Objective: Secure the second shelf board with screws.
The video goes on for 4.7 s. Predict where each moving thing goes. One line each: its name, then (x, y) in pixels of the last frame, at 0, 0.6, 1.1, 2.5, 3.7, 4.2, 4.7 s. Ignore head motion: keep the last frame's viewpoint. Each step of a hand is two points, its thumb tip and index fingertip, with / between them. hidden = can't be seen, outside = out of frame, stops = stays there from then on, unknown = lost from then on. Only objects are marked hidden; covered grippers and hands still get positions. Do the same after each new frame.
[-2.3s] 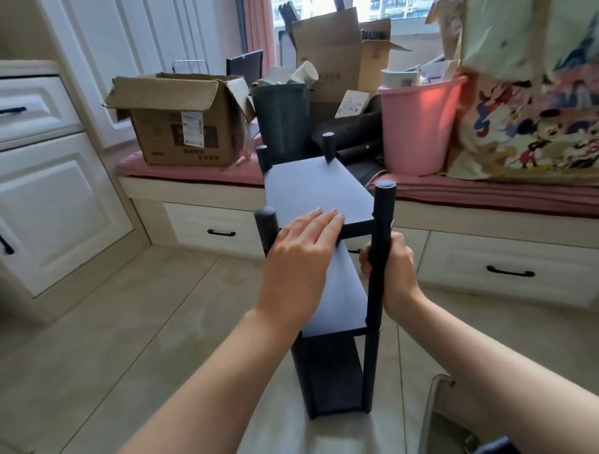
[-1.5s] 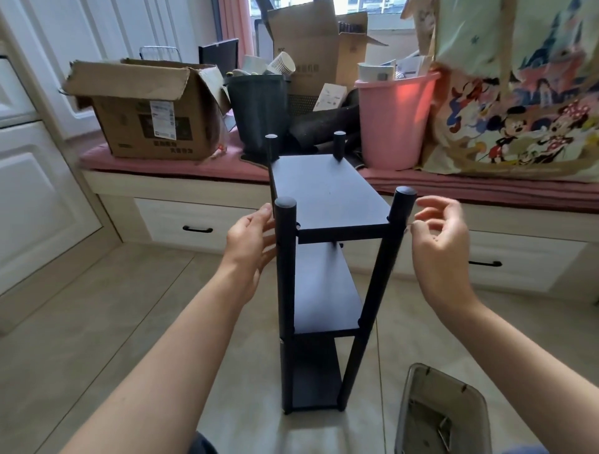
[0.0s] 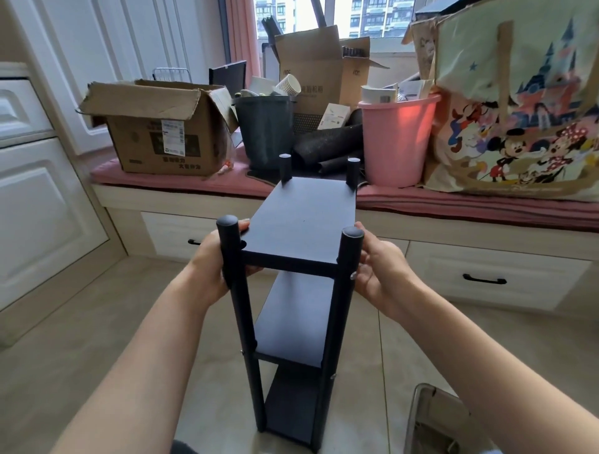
black three-tier shelf rack: (295, 309) (288, 313) (289, 304) (251, 310) (252, 307) (252, 309) (256, 309)
left hand: (248, 227)/(259, 232) (370, 280)/(343, 243) (262, 286)/(273, 263) (283, 226)/(297, 221) (291, 231)/(292, 229) (289, 231)/(294, 231) (284, 236)/(283, 237)
right hand: (352, 225)/(338, 239) (346, 223)/(335, 228) (359, 232)/(347, 234) (327, 278)/(328, 268) (309, 286)/(307, 276) (310, 289)/(310, 282) (310, 277)/(325, 239)

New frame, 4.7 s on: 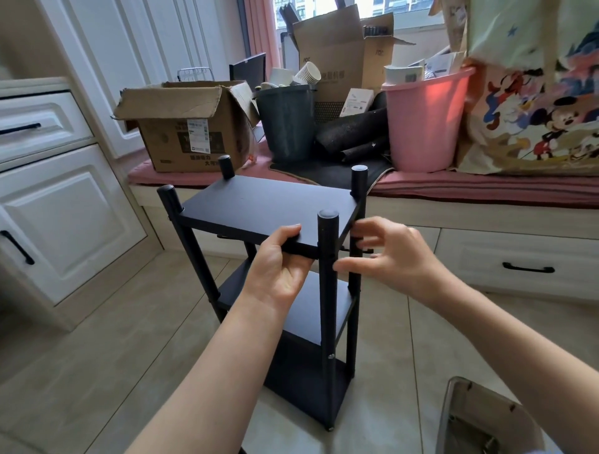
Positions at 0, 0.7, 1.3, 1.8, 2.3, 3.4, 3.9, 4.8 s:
black three-tier shelf rack: (279, 300) (272, 300) (271, 304) (269, 304) (281, 297) (326, 299) (346, 306) (370, 299)
left hand: (304, 227)/(303, 227) (299, 230)/(304, 228) (298, 230)/(300, 227) (299, 227)/(308, 225) (316, 223)/(320, 231) (403, 246)/(368, 212) (401, 242)/(367, 214) (397, 240)/(364, 220)
right hand: (331, 267)/(346, 228) (359, 208)/(359, 171) (364, 196)/(344, 154) (347, 232)/(303, 191) (357, 241)/(331, 198) (466, 301)/(461, 285) (473, 425)/(474, 420) (459, 414)/(450, 422)

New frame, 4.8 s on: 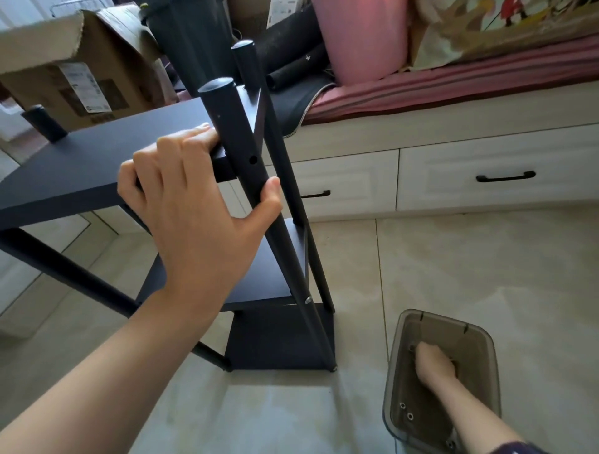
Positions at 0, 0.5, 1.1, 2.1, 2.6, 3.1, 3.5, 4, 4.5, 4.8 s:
black three-tier shelf rack: (239, 267) (216, 262) (140, 281) (100, 289) (86, 290) (94, 290) (85, 293) (91, 293) (91, 295) (86, 296)
silver screw: hidden hidden (302, 223) (190, 185) (195, 186) (197, 185) (191, 185) (200, 183) (203, 185) (206, 184)
left hand: (263, 172)/(212, 150) (267, 175)/(219, 148) (270, 200)/(209, 146) (166, 189)/(210, 181) (165, 177)/(198, 171) (169, 182)/(205, 178) (169, 184)/(192, 177) (169, 184)/(198, 181) stops
right hand: (427, 352)/(417, 362) (377, 331)/(380, 333) (310, 230)/(308, 226) (190, 185)/(198, 193) (198, 195)/(198, 179) (195, 197)/(199, 186) (184, 190)/(201, 191) (192, 193)/(200, 182) (199, 196)/(204, 184) (204, 194)/(209, 188)

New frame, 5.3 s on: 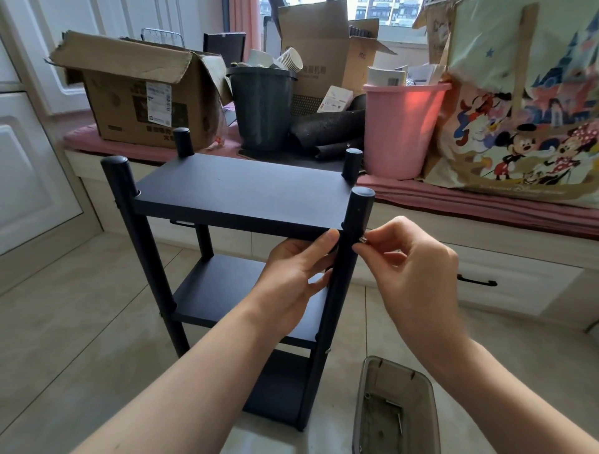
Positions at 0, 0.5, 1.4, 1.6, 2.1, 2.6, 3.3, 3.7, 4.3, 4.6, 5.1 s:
left hand: (339, 234)/(353, 235) (337, 233)/(350, 232) (337, 233)/(350, 232) (339, 234)/(353, 232) (339, 234)/(352, 232) (340, 233)/(354, 231) (341, 226)/(356, 232) (341, 225)/(350, 228) (329, 222)/(341, 227) (328, 226)/(340, 230) (326, 231)/(339, 233)
right hand: (354, 244)/(362, 242) (357, 243)/(359, 233) (359, 246)/(361, 237) (360, 241)/(360, 238) (365, 242)/(362, 236) (361, 239)/(364, 237) (358, 240)/(378, 167) (360, 238)/(365, 170) (348, 241)/(363, 170) (350, 246)/(364, 185) (343, 238)/(361, 196)

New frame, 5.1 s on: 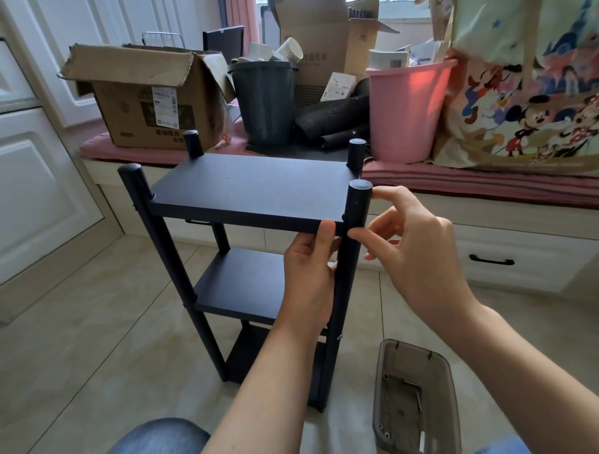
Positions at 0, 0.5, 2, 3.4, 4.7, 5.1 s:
black three-tier shelf rack: (260, 286) (261, 286) (286, 294) (331, 290) (287, 296) (295, 288)
left hand: (334, 222)/(346, 222) (333, 223)/(350, 222) (372, 219)/(344, 201) (359, 215)/(329, 208) (376, 219)/(347, 207) (378, 219)/(354, 209)
right hand: (350, 227)/(365, 186) (359, 232)/(360, 207) (346, 190)/(327, 215) (382, 421)/(387, 413) (403, 342)/(407, 345) (376, 276)/(374, 272)

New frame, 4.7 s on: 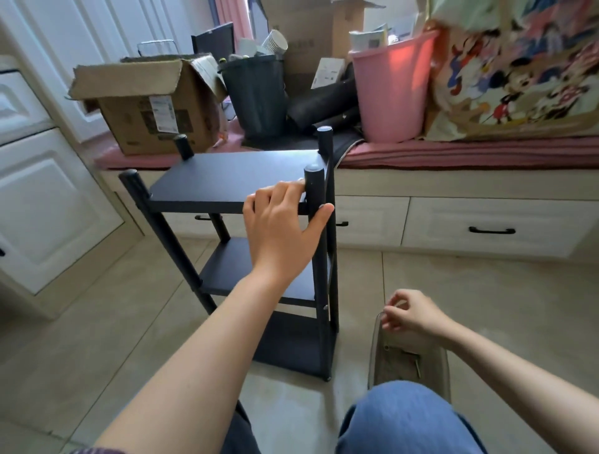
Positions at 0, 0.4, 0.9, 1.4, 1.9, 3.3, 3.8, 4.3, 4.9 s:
black three-tier shelf rack: (260, 271) (266, 264) (268, 262) (210, 258) (131, 278) (211, 322) (212, 325) (203, 318) (208, 312)
silver screw: hidden hidden hidden hidden hidden hidden hidden (119, 373) (123, 387)
small metal nut: hidden hidden (333, 234) (271, 201) (184, 220) hidden hidden hidden (149, 353)
left hand: (330, 199)/(310, 191) (334, 199)/(314, 193) (333, 200)/(313, 188) (238, 160)/(222, 150) (87, 175)/(69, 166) (122, 373)/(118, 367) (131, 380)/(119, 378) (126, 377)/(128, 329) (132, 383)/(139, 350)
right hand: (386, 311)/(389, 313) (347, 250)/(346, 248) (335, 233)/(322, 240) (272, 198)/(261, 208) (184, 221)/(176, 235) (200, 306)/(198, 318) (194, 315)/(202, 330) (168, 330)/(165, 331) (149, 355)/(147, 354)

